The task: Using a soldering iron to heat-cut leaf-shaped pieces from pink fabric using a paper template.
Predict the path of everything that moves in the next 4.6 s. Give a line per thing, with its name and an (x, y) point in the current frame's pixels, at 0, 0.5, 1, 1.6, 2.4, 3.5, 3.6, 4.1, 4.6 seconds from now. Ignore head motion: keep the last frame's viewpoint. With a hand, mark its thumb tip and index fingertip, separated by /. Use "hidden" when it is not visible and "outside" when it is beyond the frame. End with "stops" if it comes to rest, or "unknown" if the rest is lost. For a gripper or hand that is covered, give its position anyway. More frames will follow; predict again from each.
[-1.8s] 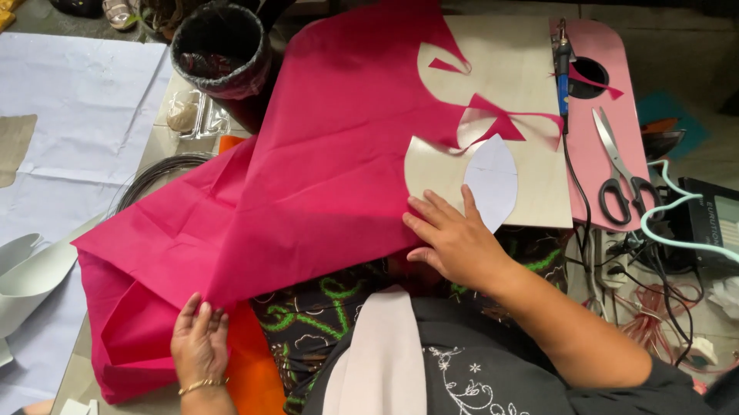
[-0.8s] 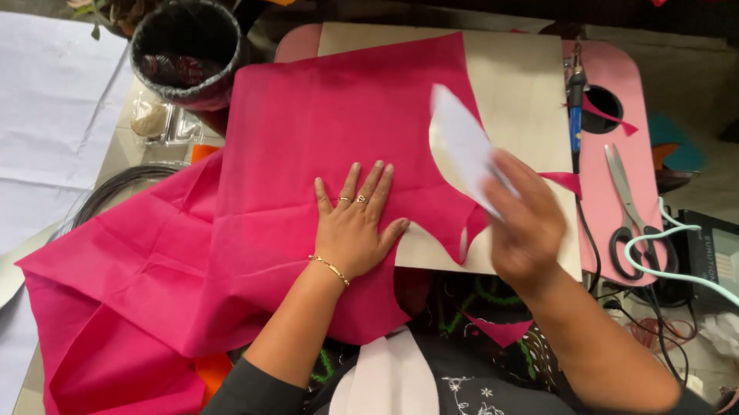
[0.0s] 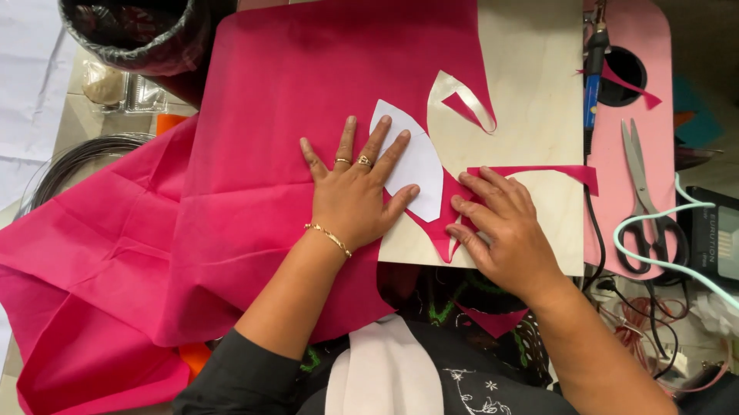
blue soldering iron: (593, 67) (593, 67) (593, 67) (593, 67) (593, 67) (621, 68) (635, 58) (683, 98) (548, 116)
left hand: (416, 190)/(407, 136) (417, 187)/(403, 129) (410, 178)/(404, 131) (415, 185)/(404, 133) (412, 188)/(402, 137) (412, 188)/(400, 138) (412, 188)/(400, 138) (412, 188)/(401, 139) (417, 191)/(385, 122)
right hand: (445, 228)/(448, 201) (453, 225)/(457, 202) (453, 225)/(458, 202) (454, 226)/(457, 203) (605, 108)/(622, 98) (625, 98)/(617, 82) (635, 101)/(608, 91) (615, 177)/(658, 127) (528, 151)/(561, 136)

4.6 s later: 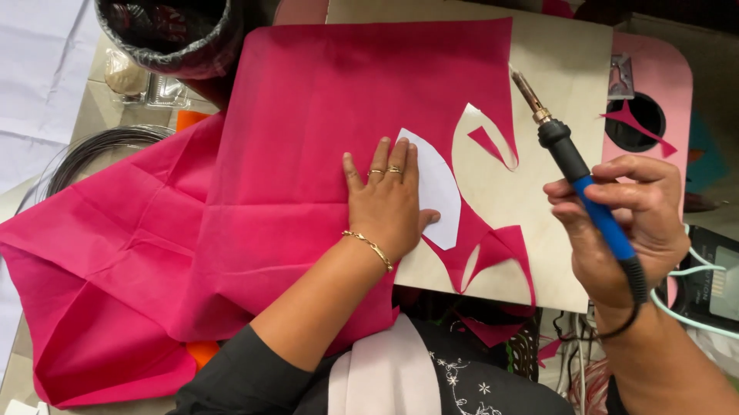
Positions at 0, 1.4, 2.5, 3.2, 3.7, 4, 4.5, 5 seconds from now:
blue soldering iron: (577, 175) (476, 126) (485, 133) (485, 129) (491, 137) (496, 141) (501, 147) (507, 156)
left hand: (435, 215)/(410, 146) (439, 226)/(414, 148) (436, 228)/(413, 150) (437, 227)/(417, 150) (437, 227)/(417, 148) (433, 226)/(419, 157) (435, 226)/(417, 151) (433, 225)/(424, 157)
right hand: (554, 205)/(588, 196) (470, 148)/(482, 137) (479, 156)/(491, 145) (477, 153)/(490, 141) (484, 162)/(496, 149) (489, 168)/(500, 154) (493, 174)/(505, 159) (498, 182)/(510, 170)

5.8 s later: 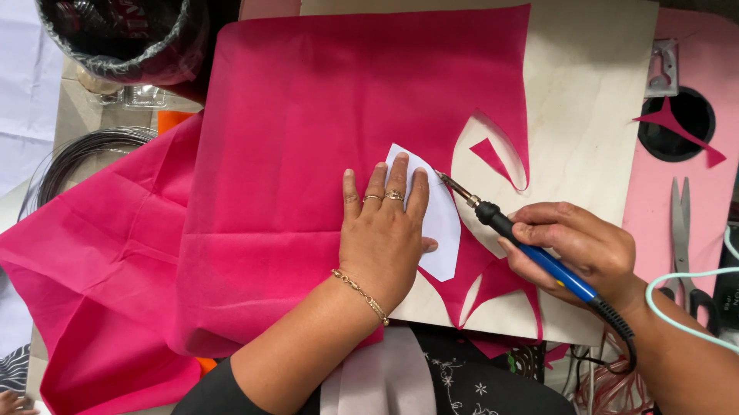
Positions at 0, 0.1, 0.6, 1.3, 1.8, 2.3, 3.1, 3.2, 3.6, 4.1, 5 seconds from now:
blue soldering iron: (512, 234) (511, 237) (509, 248) (508, 262) (509, 272) (508, 281) (505, 292) (505, 293) (502, 298) (499, 305) (495, 318)
left hand: (430, 246)/(418, 172) (430, 246)/(418, 172) (430, 247)/(417, 173) (428, 246)/(431, 186) (429, 246)/(431, 185) (438, 259)/(432, 185) stops
right hand: (502, 241)/(520, 234) (500, 245)/(519, 238) (499, 254)/(520, 250) (498, 273)/(518, 265) (499, 281)/(518, 278) (497, 294)/(516, 286) (495, 302)/(513, 297) (495, 304)/(513, 299) (492, 308)/(510, 307) (491, 314)/(507, 314) (489, 327)/(503, 328)

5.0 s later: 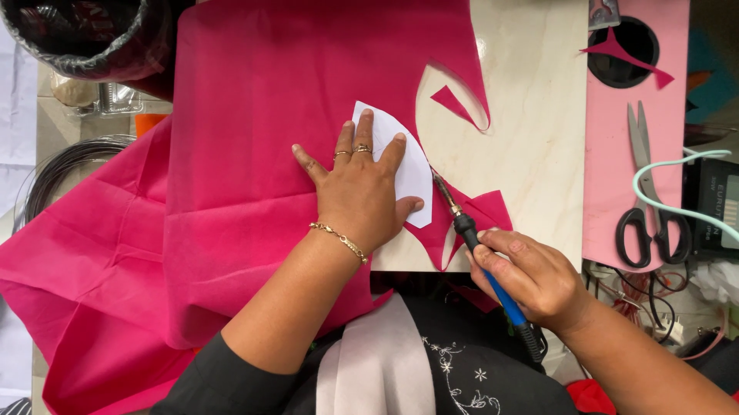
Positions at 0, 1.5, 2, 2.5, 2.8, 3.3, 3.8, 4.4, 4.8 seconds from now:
blue soldering iron: (475, 244) (460, 267) (456, 274) (453, 282) (453, 287) (451, 294) (449, 301) (446, 309) (444, 313)
right hand: (470, 255)/(482, 251) (461, 266)/(466, 272) (458, 275)/(460, 280) (453, 285)/(458, 291) (453, 289)/(457, 294) (450, 295)/(456, 304) (447, 303)/(453, 309) (445, 312)/(452, 319) (444, 316)/(450, 324)

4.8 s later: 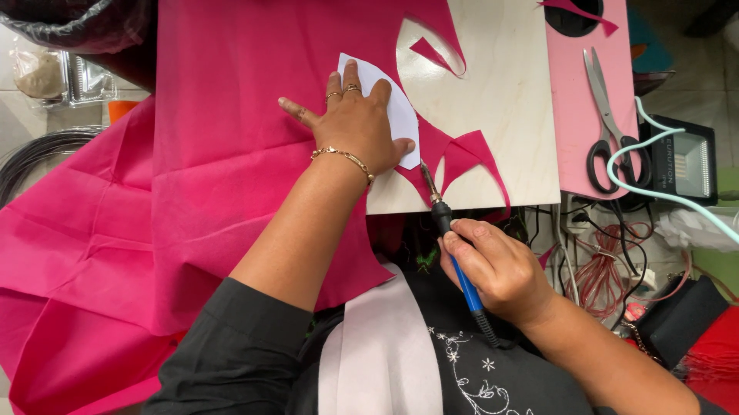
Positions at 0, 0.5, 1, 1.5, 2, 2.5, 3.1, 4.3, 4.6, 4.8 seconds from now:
blue soldering iron: (447, 233) (447, 238) (448, 241) (452, 246) (519, 152) (480, 99) (500, 62) outside (513, 82) (536, 166)
pointed pink fabric offcut with thin tail: hidden hidden hidden hidden (465, 153) (443, 144) (448, 152) stops
left hand: (410, 148)/(384, 97) (410, 161)/(384, 94) (411, 166)/(383, 89) (412, 167)/(383, 88) (410, 168)/(383, 90) (409, 164)/(383, 87) (411, 155)/(386, 85) (405, 151)/(391, 92) (385, 137)/(380, 107) (365, 118)/(352, 114)
right hand: (446, 237)/(454, 240) (447, 242)/(454, 245) (449, 247)/(455, 250) (453, 252)/(459, 255) (473, 163)/(500, 148) (432, 130)/(470, 98) (481, 68)/(496, 58) (387, 28)/outside (485, 71)/(509, 57) (515, 172)/(512, 155)

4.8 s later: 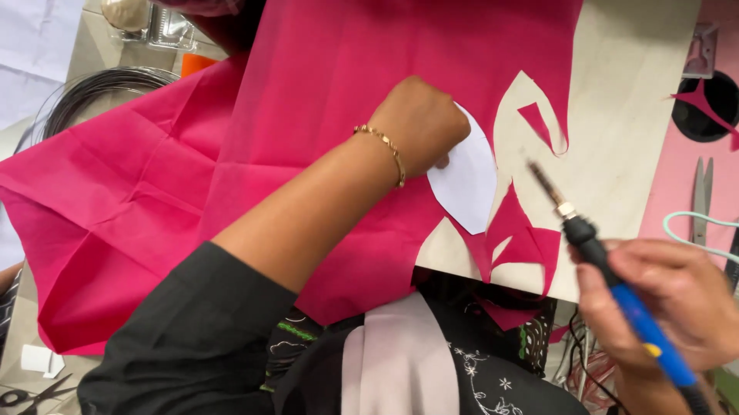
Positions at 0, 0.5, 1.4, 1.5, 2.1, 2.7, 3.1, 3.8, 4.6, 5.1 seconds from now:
blue soldering iron: (608, 277) (455, 258) (429, 240) (429, 238) (429, 238) (437, 245) (429, 240) (439, 249) (453, 262) (461, 269)
left hand: (436, 152)/(425, 148) (436, 142)/(439, 128) (438, 135)/(447, 133) (439, 138)/(449, 132) (442, 131)/(448, 137) (448, 120)/(452, 138) (449, 123)/(455, 138) (454, 123)/(457, 140) (443, 127)/(452, 142) (436, 131)/(448, 145)
right hand: (583, 274)/(584, 253) (446, 252)/(459, 252) (428, 233)/(432, 234) (430, 231)/(432, 234) (423, 231)/(431, 233) (427, 233)/(439, 238) (424, 229)/(431, 234) (431, 240)/(443, 247) (446, 256)/(458, 257) (454, 261)/(465, 265)

